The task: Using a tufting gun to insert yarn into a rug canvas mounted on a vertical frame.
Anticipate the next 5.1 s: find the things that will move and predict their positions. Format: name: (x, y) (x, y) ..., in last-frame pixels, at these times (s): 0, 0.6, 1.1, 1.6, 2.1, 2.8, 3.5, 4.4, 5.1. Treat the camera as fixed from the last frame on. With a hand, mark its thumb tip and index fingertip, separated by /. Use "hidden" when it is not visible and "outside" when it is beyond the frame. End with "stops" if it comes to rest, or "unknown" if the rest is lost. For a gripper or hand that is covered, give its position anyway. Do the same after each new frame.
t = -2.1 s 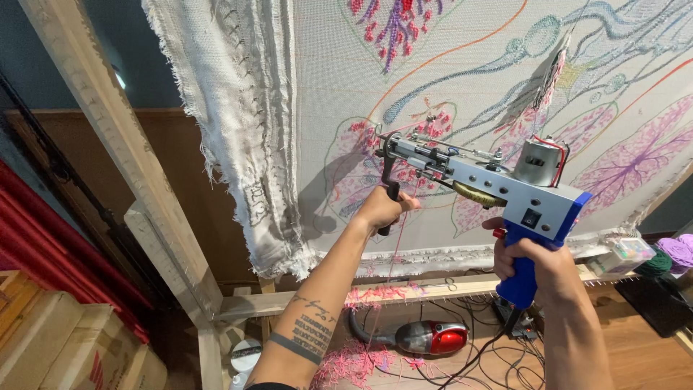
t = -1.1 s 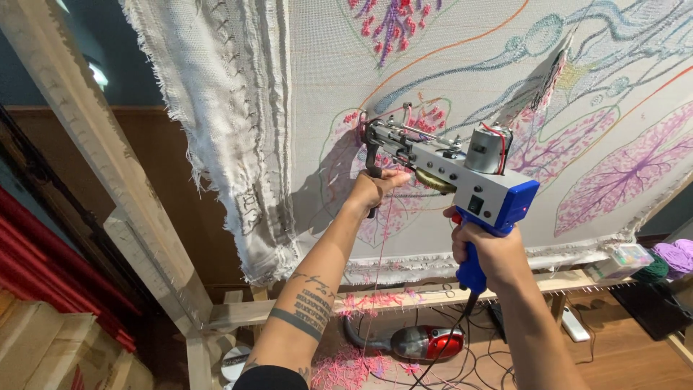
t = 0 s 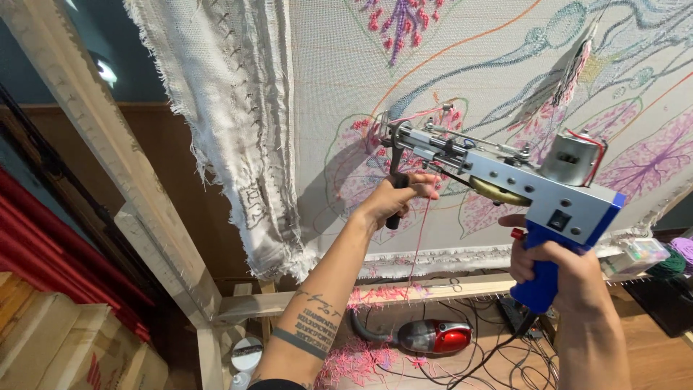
blue and silver tufting gun: (512, 183) (524, 195) (492, 183) (456, 168) (458, 159) (540, 193) (427, 215) (367, 289) (366, 298)
left hand: (431, 189)/(435, 180) (429, 216)/(432, 216) (430, 196)/(426, 196) (418, 174)/(413, 172) (417, 166)/(412, 163) (450, 190)/(445, 200) (345, 219)/(361, 217) (313, 308)/(319, 306) (312, 318)/(321, 318)
right hand: (533, 253)/(506, 221) (550, 272)/(522, 239) (514, 256)/(491, 226) (467, 234)/(463, 215) (466, 225)/(463, 208) (559, 272)/(531, 234) (549, 193)/(473, 174) (371, 166)/(378, 116) (389, 214)/(385, 171)

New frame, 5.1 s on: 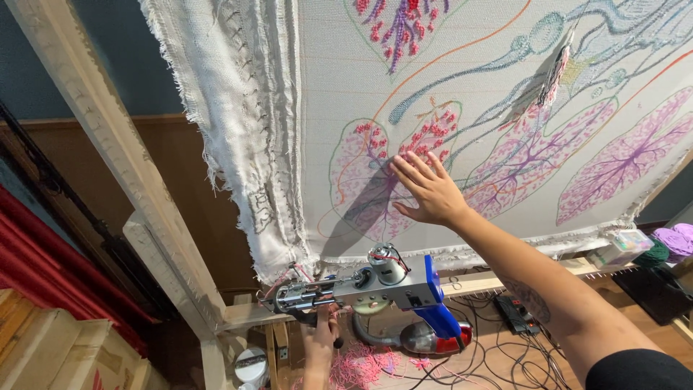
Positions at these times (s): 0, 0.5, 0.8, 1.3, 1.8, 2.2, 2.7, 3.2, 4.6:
blue and silver tufting gun: (374, 289) (370, 291) (371, 295) (368, 277) (420, 235) (448, 246) (467, 252) (479, 255) (497, 243)
left hand: (323, 310)/(332, 310) (319, 309)/(333, 313) (321, 305)/(333, 315) (317, 295)/(329, 292) (341, 255)/(353, 253) (357, 249)/(369, 250) (384, 248)/(388, 251) (395, 267)/(392, 264) (408, 255)/(410, 257)
right hand: (395, 205)/(391, 164) (391, 202)/(391, 161) (391, 199)/(390, 160) (462, 196)/(429, 204) (463, 262)/(464, 260) (470, 287)/(472, 287) (490, 290)/(487, 304) (504, 311)/(482, 289) (526, 298)/(497, 278)

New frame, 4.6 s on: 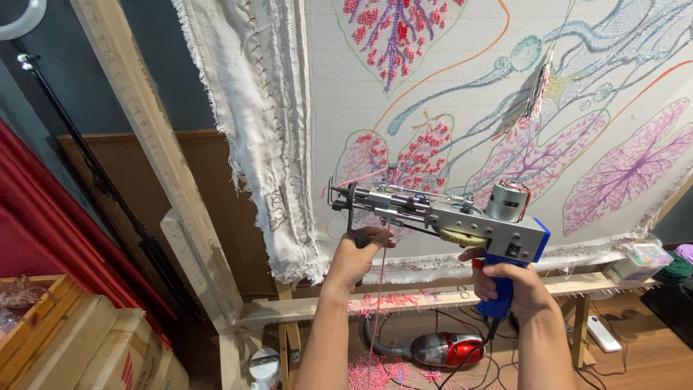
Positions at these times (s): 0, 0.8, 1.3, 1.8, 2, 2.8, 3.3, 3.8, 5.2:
blue and silver tufting gun: (463, 225) (462, 214) (464, 214) (463, 207) (463, 204) (463, 204) (462, 203) (465, 204) (456, 204)
left hand: (388, 235)/(391, 238) (383, 249)/(385, 249) (391, 235)/(387, 235) (391, 225)/(390, 231) (390, 224)/(390, 232) (390, 221)/(391, 228) (387, 223)/(390, 228) (387, 224)/(391, 228) (387, 221)/(384, 226)
right hand: (489, 272)/(466, 258) (490, 260)/(468, 244) (490, 261)/(468, 244) (489, 255)/(468, 238) (490, 253)/(469, 235) (488, 250)/(467, 235) (486, 246)/(465, 235) (488, 245)/(465, 232) (480, 252)/(469, 235)

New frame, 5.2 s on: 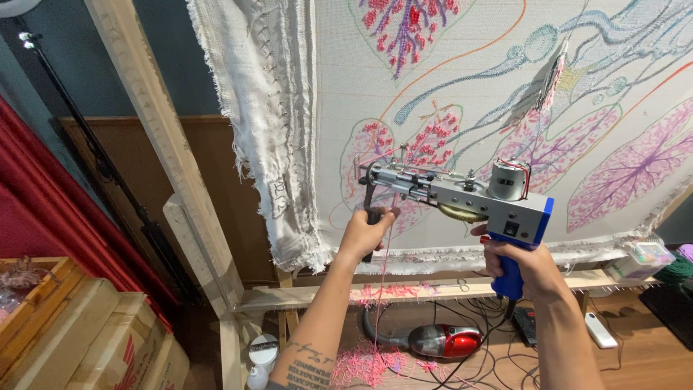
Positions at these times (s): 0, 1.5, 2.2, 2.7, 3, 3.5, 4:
blue and silver tufting gun: (466, 200) (406, 169) (425, 168) (456, 176) (454, 177) (477, 171) (453, 182)
left hand: (393, 215)/(388, 220) (363, 172)/(365, 186) (378, 176)/(381, 172) (402, 194)/(401, 190) (406, 186)/(394, 169) (411, 185)/(408, 182) (401, 199)/(400, 195)
right hand: (489, 252)/(478, 233) (406, 211)/(404, 203) (424, 202)/(424, 195) (463, 225)/(465, 216) (463, 229)/(461, 219) (482, 228)/(483, 219) (464, 233)/(457, 220)

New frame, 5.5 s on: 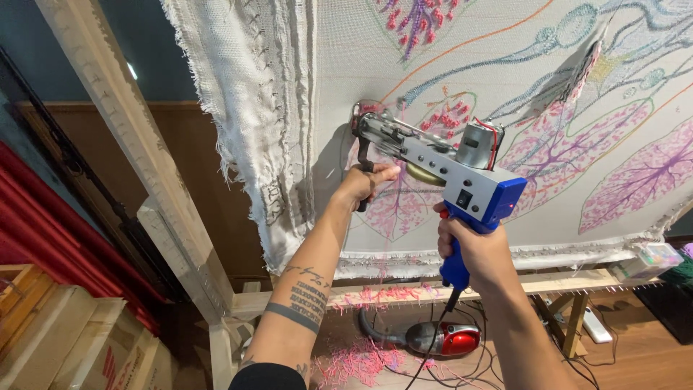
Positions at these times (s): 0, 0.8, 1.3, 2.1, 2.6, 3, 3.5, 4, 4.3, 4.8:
blue and silver tufting gun: (436, 167) (509, 195) (520, 206) (502, 217) (487, 219) (488, 215) (482, 203) (474, 194) (457, 186) (429, 172)
left hand: (396, 170)/(391, 168) (430, 199)/(424, 206) (362, 144)/(351, 142) (386, 184)/(390, 175) (420, 209)/(417, 212) (420, 211)/(416, 212) (420, 211)/(416, 207) (418, 203)/(411, 196) (413, 186)/(406, 183) (398, 170)/(394, 170)
right hand: (441, 226)/(439, 213) (524, 268)/(504, 233) (525, 280)/(508, 247) (518, 288)/(501, 255) (511, 291)/(492, 260) (513, 290)/(489, 253) (500, 273)/(483, 244) (490, 262)/(475, 236) (470, 251)/(458, 228) (443, 227)/(435, 212)

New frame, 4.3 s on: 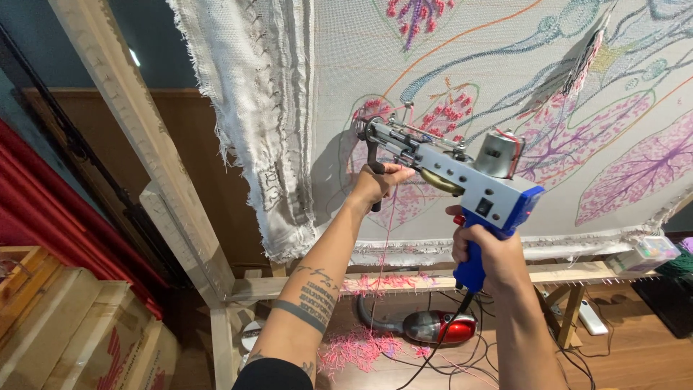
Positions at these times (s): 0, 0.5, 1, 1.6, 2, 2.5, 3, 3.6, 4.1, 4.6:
blue and silver tufting gun: (453, 173) (425, 159) (420, 161) (484, 179) (505, 184) (508, 186) (497, 190) (473, 185) (460, 175) (421, 163)
left hand: (409, 174)/(403, 171) (396, 158)/(392, 159) (389, 150)/(387, 156) (420, 176)/(425, 179) (431, 183)/(432, 188) (432, 181)/(428, 190) (423, 185)/(424, 189) (414, 188)/(413, 192) (406, 179)/(403, 183) (394, 161)/(389, 160)
right hand: (462, 236)/(451, 214) (436, 212)/(429, 198) (432, 213)/(422, 198) (501, 251)/(489, 215) (525, 258)/(503, 225) (528, 264)/(502, 230) (519, 265)/(495, 238) (491, 258)/(476, 226) (468, 243)/(457, 216) (429, 223)/(420, 202)

